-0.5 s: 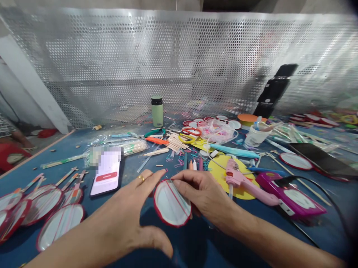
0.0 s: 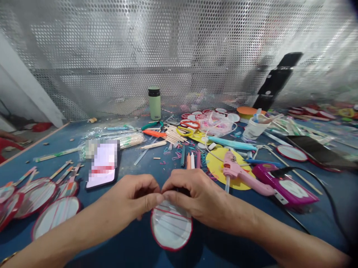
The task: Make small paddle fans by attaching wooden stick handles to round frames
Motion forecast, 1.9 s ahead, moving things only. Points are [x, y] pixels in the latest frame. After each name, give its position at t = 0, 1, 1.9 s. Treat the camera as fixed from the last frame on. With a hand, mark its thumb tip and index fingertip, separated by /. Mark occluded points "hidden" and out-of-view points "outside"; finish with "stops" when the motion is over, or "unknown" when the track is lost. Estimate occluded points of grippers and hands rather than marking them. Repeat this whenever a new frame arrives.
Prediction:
round red-rimmed lid frame: [171, 224] [160, 195] [162, 218]
left hand: [166, 196]/[157, 206] [154, 192]/[150, 178] [152, 215]/[165, 191]
right hand: [165, 194]/[163, 200] [186, 164]/[184, 169] [252, 175]/[257, 181]

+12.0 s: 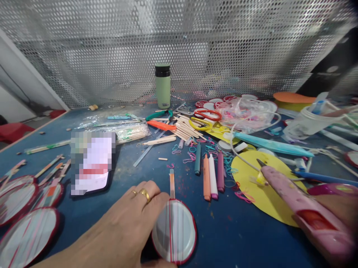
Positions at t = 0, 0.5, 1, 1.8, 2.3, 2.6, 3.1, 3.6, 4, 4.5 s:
left hand: [163, 251]/[170, 210] [169, 260]/[172, 211] [169, 258]/[171, 222] [172, 254]/[172, 220] [176, 258]/[173, 222] [177, 258]/[173, 222] [175, 258]/[172, 219] [174, 258]/[174, 216] [174, 257]/[175, 213] [173, 259]/[173, 218]

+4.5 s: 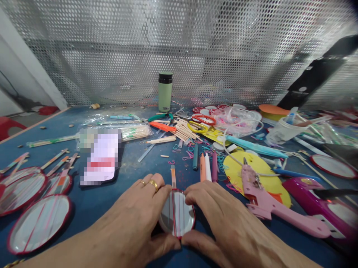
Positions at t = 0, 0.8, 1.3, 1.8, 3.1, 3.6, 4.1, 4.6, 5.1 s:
right hand: [188, 231]/[188, 211] [187, 227]/[187, 210] [187, 229]/[187, 210] [188, 227]/[187, 211] [188, 225]/[186, 209] [188, 225]/[186, 209] [187, 227]/[185, 209] [188, 224]/[183, 210] [188, 222]/[184, 208]

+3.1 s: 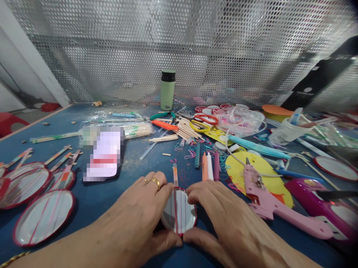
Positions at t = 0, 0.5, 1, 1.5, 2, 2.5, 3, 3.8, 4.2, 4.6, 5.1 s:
round red-rimmed lid frame: [179, 211] [179, 212] [179, 211] [179, 212] [179, 211] [179, 211] [179, 212] [178, 212] [178, 212] [179, 209] [183, 198]
flat wooden stick handle: [176, 177] [176, 178] [175, 177] [175, 177] [176, 177] [175, 177] [176, 177] [176, 177] [176, 178] [177, 172] [181, 161]
left hand: [178, 234]/[177, 203] [176, 235]/[177, 204] [177, 236]/[177, 204] [177, 236]/[176, 203] [175, 232]/[177, 203] [176, 237]/[180, 194] [178, 241]/[177, 187] [173, 242]/[176, 179] [166, 242]/[171, 183] [172, 231]/[172, 177] [169, 188]/[179, 181]
right hand: [190, 223]/[188, 207] [190, 223]/[188, 207] [189, 225]/[187, 207] [190, 222]/[185, 208] [191, 220]/[186, 206] [189, 218]/[189, 203] [191, 226]/[193, 206] [188, 225]/[183, 196] [189, 232]/[182, 199] [189, 227]/[184, 196] [197, 213]/[194, 196]

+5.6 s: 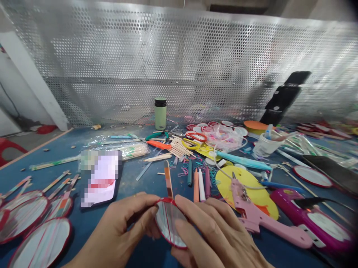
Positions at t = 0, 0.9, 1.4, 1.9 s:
round red-rimmed lid frame: [171, 223] [159, 246] [168, 256] [179, 222]
flat wooden stick handle: [168, 183] [151, 205] [157, 221] [168, 188]
left hand: [162, 209]/[170, 212] [165, 219]/[175, 212] [183, 227]/[189, 227] [177, 244]/[164, 252]
right hand: [190, 240]/[177, 227] outside/[168, 198] outside/[166, 197] [171, 247]/[179, 212]

